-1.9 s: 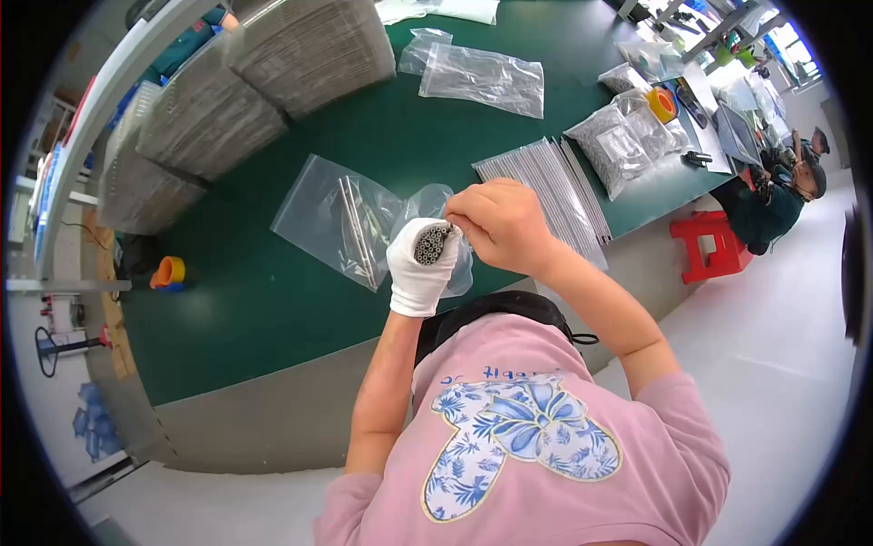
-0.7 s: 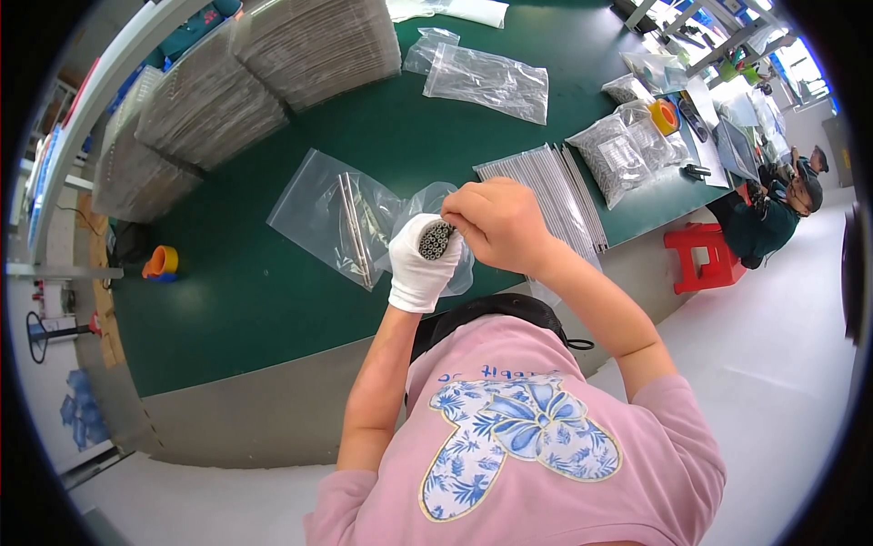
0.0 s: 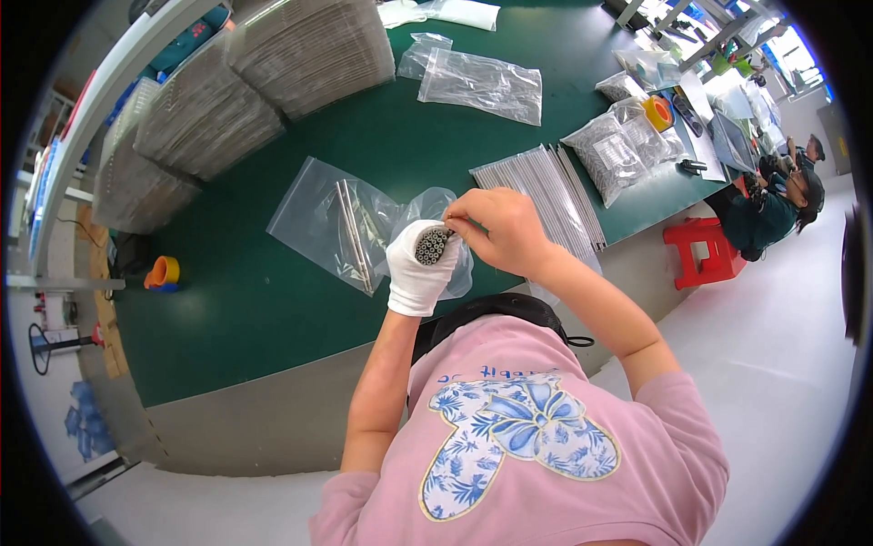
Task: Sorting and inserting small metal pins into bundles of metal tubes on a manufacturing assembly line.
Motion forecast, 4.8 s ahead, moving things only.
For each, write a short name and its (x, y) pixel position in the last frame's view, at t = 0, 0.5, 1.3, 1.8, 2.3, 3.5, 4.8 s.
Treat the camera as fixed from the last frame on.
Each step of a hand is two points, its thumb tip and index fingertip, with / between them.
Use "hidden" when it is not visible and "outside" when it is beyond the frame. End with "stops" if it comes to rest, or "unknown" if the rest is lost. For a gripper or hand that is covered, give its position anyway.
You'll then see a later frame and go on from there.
bundle of thin metal tubes: (432, 246) (430, 248) (431, 252) (431, 250) (431, 247) (428, 248) (390, 237)
single thin metal tube: hidden hidden hidden hidden hidden (467, 233) (597, 232)
right hand: (457, 221)/(455, 218) (452, 225)/(451, 222) (456, 207)/(455, 206) (463, 210)/(460, 208) (461, 209)/(460, 207) (469, 221)/(466, 216) (622, 279)/(613, 281)

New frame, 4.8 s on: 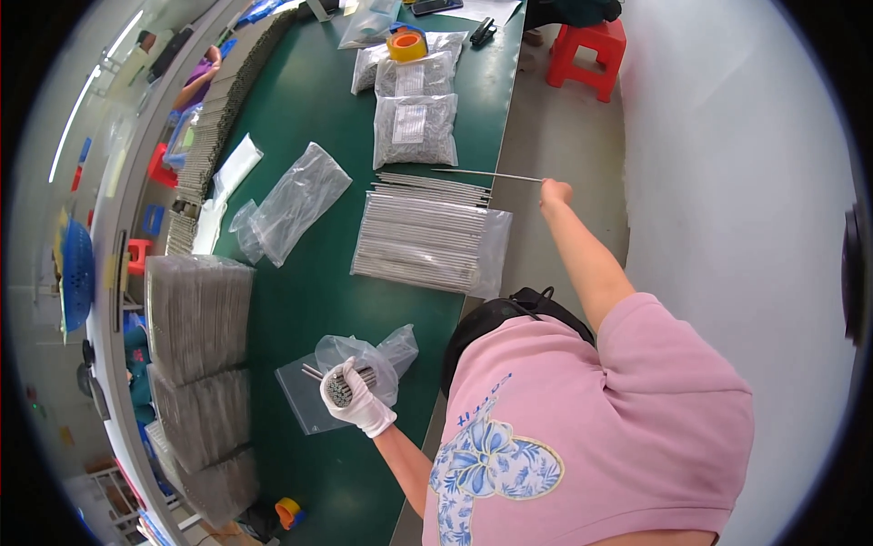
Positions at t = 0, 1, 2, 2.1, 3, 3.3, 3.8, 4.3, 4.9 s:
bundle of thin metal tubes: (344, 388) (363, 374) (371, 366) stops
left hand: (345, 365)/(339, 366) (370, 351)/(357, 348) stops
right hand: (546, 179)/(543, 187) (353, 346)/(344, 345) (343, 357)/(338, 361) (343, 358)/(338, 362) (348, 357)/(343, 361) (347, 364)/(340, 366) (349, 363)/(345, 362) (350, 359)/(346, 359) (344, 366)/(339, 367)

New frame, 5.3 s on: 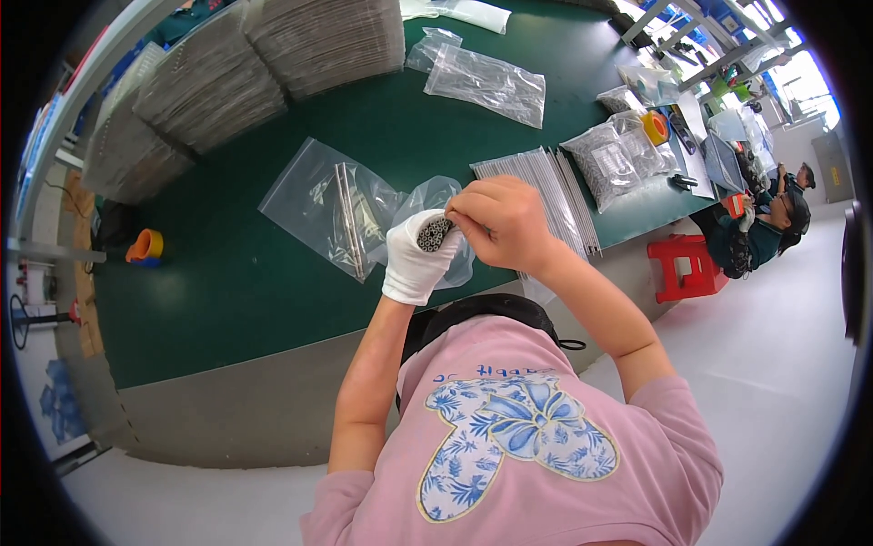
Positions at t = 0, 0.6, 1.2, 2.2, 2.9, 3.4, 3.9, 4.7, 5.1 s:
right hand: (457, 219)/(457, 213) (461, 219)/(464, 214) (464, 213)/(462, 211) (454, 214)/(452, 211) (470, 202)/(467, 198) (464, 208)/(464, 205) (462, 212)/(462, 207) (463, 208)/(461, 202) (452, 213)/(452, 207)

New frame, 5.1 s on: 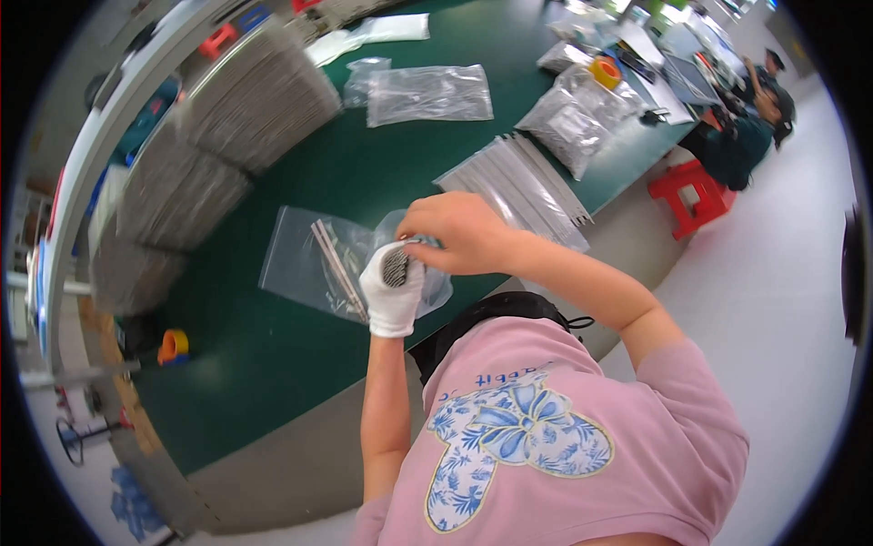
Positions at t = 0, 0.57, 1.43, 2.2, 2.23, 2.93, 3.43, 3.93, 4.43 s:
bundle of thin metal tubes: (396, 266) (372, 273) (382, 269) (376, 265) (375, 265) (376, 270) (391, 264) (404, 268) (406, 271)
single thin metal tube: (416, 242) hidden hidden (616, 197) (603, 204) (562, 198) (550, 172) hidden hidden
left hand: (417, 254)/(405, 243) (397, 260)/(383, 250) (406, 256)/(392, 245) (389, 249)/(381, 242) (388, 249)/(379, 242) (385, 251)/(377, 245) (414, 260)/(398, 235) (424, 257)/(414, 246) (432, 259)/(418, 248)
right hand: (411, 247)/(409, 242) (398, 245)/(397, 238) (407, 254)/(411, 244) (663, 194)/(657, 195) (661, 209)/(657, 210) (591, 243)/(588, 238) (587, 202)/(577, 203) (421, 221)/(416, 219) (416, 233)/(412, 231)

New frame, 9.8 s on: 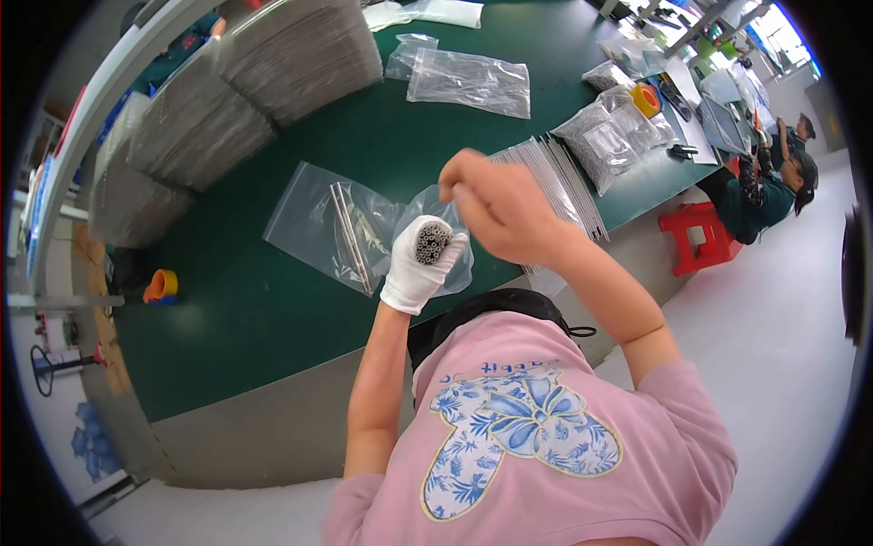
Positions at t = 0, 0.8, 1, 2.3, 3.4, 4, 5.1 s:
bundle of thin metal tubes: (431, 243) (401, 237) (397, 235) (430, 250) (442, 248) (442, 251) (452, 256)
single thin metal tube: (449, 207) (595, 83) (623, 185) hidden hidden hidden hidden
left hand: (461, 243)/(449, 235) (426, 228)/(414, 218) (422, 225)/(409, 216) (451, 240)/(441, 224) (465, 244)/(456, 229) (465, 245)/(456, 226) (467, 239)/(461, 231)
right hand: (454, 192)/(451, 189) (705, 91)/(691, 98) (679, 204)/(667, 212) (471, 222)/(466, 212) (452, 225)/(448, 220) (449, 236)/(446, 231) (442, 232)/(438, 228)

